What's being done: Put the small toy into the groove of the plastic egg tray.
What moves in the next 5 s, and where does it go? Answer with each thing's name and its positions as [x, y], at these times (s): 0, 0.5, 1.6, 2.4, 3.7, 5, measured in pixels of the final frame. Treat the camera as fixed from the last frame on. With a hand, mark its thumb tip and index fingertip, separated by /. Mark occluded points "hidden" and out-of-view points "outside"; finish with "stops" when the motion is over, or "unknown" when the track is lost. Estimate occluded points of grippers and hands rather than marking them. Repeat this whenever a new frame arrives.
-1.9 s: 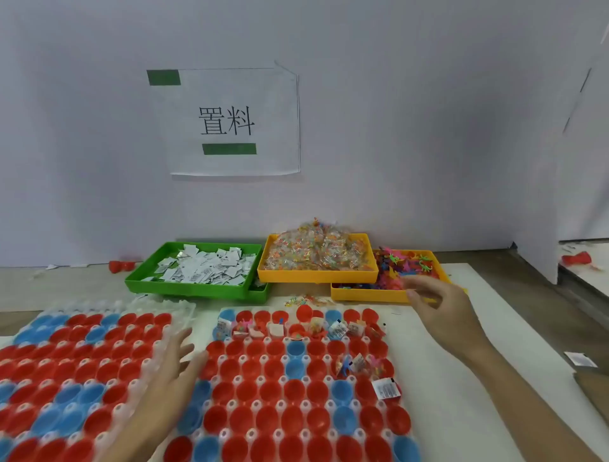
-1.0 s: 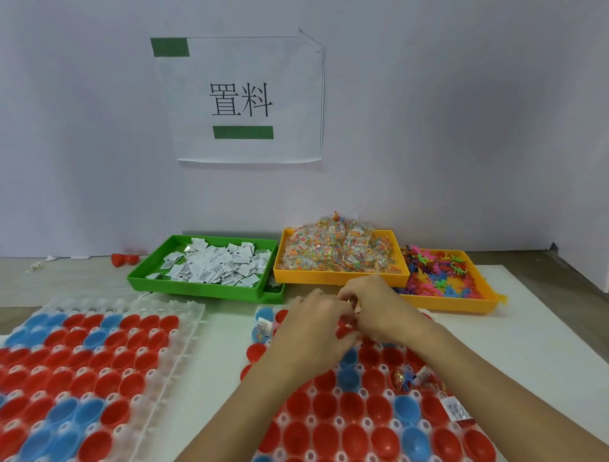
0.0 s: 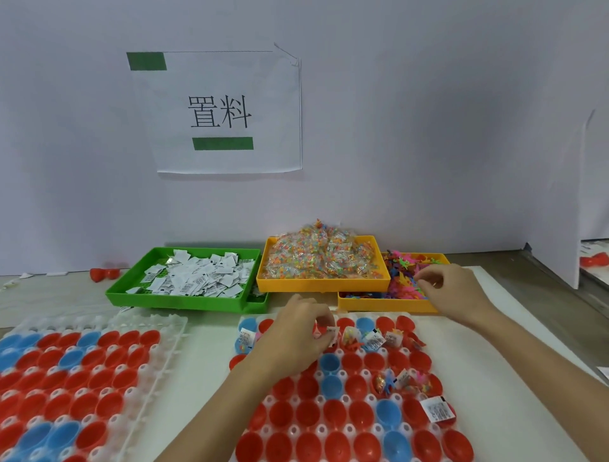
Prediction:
pink plastic toy: hidden hidden hidden [360, 368] [358, 383] [358, 383]
left hand: [337, 324]/[337, 324] [339, 323]/[339, 308] [193, 335]/[208, 325] [220, 327]/[235, 316] [216, 331]/[226, 318] [273, 304]/[280, 299]
right hand: [419, 280]/[413, 281] [415, 296]/[415, 294] [407, 275]/[405, 278] [363, 356]/[352, 356] [351, 348]/[341, 352] [281, 318]/[272, 309]

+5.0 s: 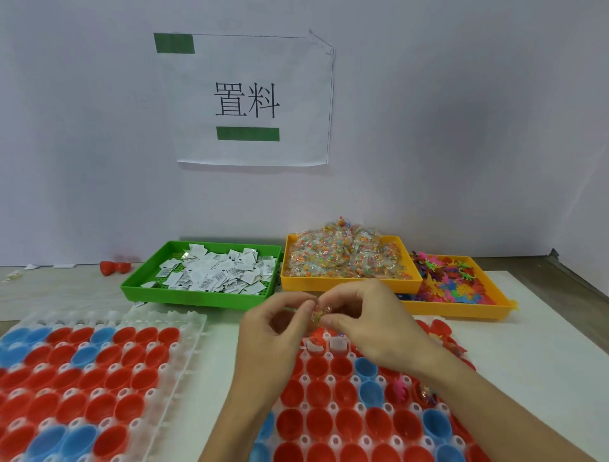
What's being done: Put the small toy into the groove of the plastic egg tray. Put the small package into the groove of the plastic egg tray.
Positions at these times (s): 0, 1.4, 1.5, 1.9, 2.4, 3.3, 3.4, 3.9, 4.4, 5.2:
clear packet of colorful beads: [317, 312] [386, 342] [399, 368] [394, 392] stops
white printed packet: hidden hidden hidden hidden hidden hidden hidden hidden [255, 273] [324, 309]
left hand: [309, 302]/[318, 297] [243, 300]/[246, 299] [235, 302]/[239, 302] [228, 307]/[236, 305] [227, 309]/[237, 305] [227, 311]/[236, 305] [227, 311]/[236, 305] [227, 314]/[240, 308] [234, 312]/[246, 306] [329, 307]/[323, 304]
right hand: [317, 317]/[309, 307] [386, 332]/[383, 336] [392, 360]/[388, 366] [383, 387]/[382, 391] [386, 382]/[388, 388] [382, 385]/[391, 384] [384, 388]/[386, 384] [269, 277]/[264, 279] [260, 280]/[261, 281] [325, 298]/[324, 297]

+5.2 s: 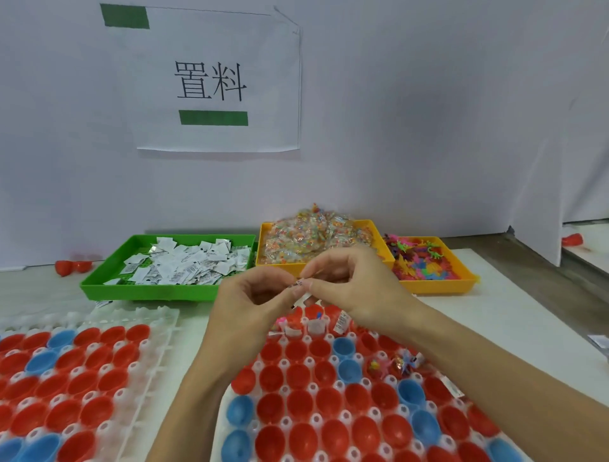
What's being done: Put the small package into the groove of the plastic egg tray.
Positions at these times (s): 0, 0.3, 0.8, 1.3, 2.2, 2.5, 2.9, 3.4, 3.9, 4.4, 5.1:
white printed packet: [302, 294] [345, 319] [380, 365] [376, 368] stops
pink plastic toy: hidden hidden hidden hidden hidden hidden hidden hidden hidden [394, 262] [349, 363]
left hand: [306, 289]/[300, 287] [299, 291]/[301, 291] [195, 299]/[208, 294] [199, 300]/[213, 295] [199, 301]/[213, 295] [200, 302]/[213, 296] [200, 301]/[212, 295] [208, 303]/[224, 298] stops
right hand: [302, 281]/[300, 280] [348, 303]/[347, 308] [375, 351]/[370, 356] [373, 356]/[365, 359] [365, 364]/[363, 362] [369, 361]/[362, 361] [368, 363]/[363, 359] [434, 249]/[426, 250] [415, 274]/[416, 273] [393, 256]/[391, 251] [341, 350]/[342, 355]

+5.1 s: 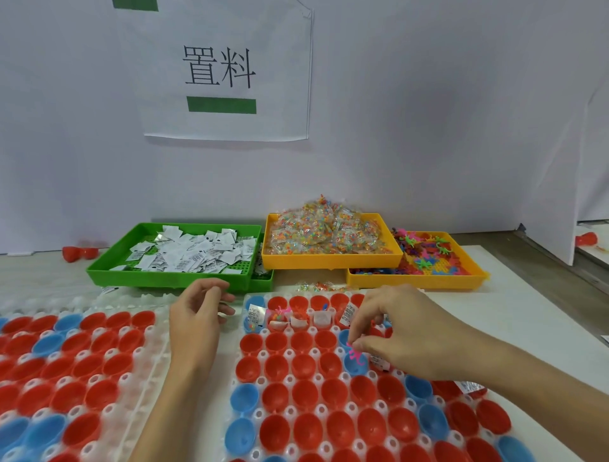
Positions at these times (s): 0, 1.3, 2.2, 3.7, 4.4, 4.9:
clear packet of colorful beads: hidden [344, 243] [315, 268] [317, 289] [357, 358] [357, 360]
left hand: [214, 291]/[230, 286] [213, 291]/[228, 288] [313, 269]/[314, 269] [322, 289]/[321, 290] [202, 293]/[215, 286] [202, 294]/[214, 285]
right hand: [347, 341]/[348, 346] [337, 242]/[342, 234] [314, 279]/[309, 263] [314, 274]/[311, 279] [347, 348]/[353, 355] [350, 352]/[329, 342]

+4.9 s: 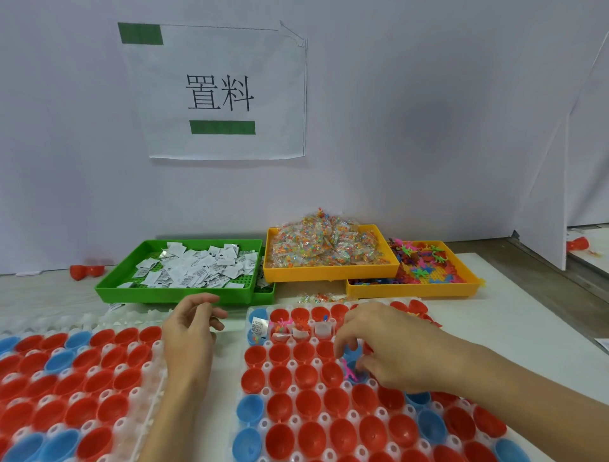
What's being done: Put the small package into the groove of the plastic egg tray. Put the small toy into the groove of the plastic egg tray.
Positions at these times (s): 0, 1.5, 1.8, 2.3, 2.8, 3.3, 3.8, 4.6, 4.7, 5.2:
white printed packet: hidden hidden hidden [229, 261] [273, 281] [337, 312] [361, 368] [357, 369] stops
left hand: [207, 308]/[219, 299] [207, 308]/[221, 300] [205, 308]/[218, 301] [209, 307]/[221, 299] [268, 278]/[269, 274] [295, 284]/[296, 287] [237, 281]/[245, 282] [249, 294]/[254, 294] stops
right hand: [350, 361]/[330, 351] [310, 313]/[302, 306] [236, 257]/[244, 256] [238, 263]/[240, 268] [269, 271]/[266, 276] [337, 297]/[338, 305] [362, 346]/[364, 358] [350, 349]/[354, 361] [353, 347]/[358, 360] [355, 352]/[349, 358]

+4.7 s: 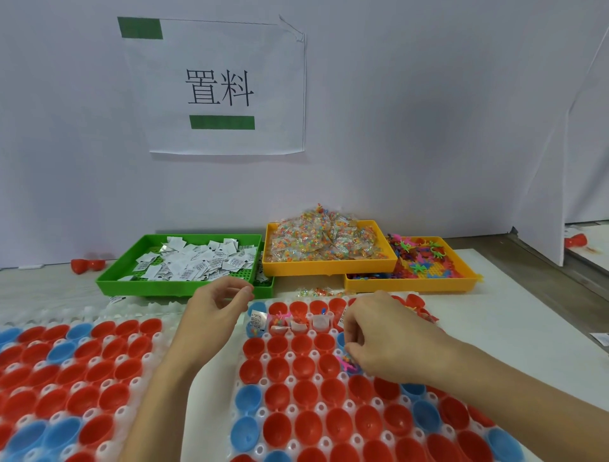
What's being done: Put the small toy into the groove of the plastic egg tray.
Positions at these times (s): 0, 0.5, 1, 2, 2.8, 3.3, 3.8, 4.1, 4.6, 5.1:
green plastic toy: hidden hidden hidden hidden [344, 257] [326, 341] [326, 352] [327, 353] [330, 356] [331, 358]
left hand: [247, 287]/[254, 287] [246, 288]/[253, 288] [268, 267]/[276, 282] [421, 266]/[425, 260] [344, 259]/[360, 256] [321, 335]/[334, 326] [323, 344]/[338, 338] [324, 349]/[341, 344] [329, 350]/[343, 345] [330, 353]/[345, 334]
right hand: [350, 339]/[355, 352] [351, 345]/[346, 350] [478, 291]/[467, 284] [478, 286]/[469, 282] [478, 289]/[465, 284] [456, 284]/[442, 281] stops

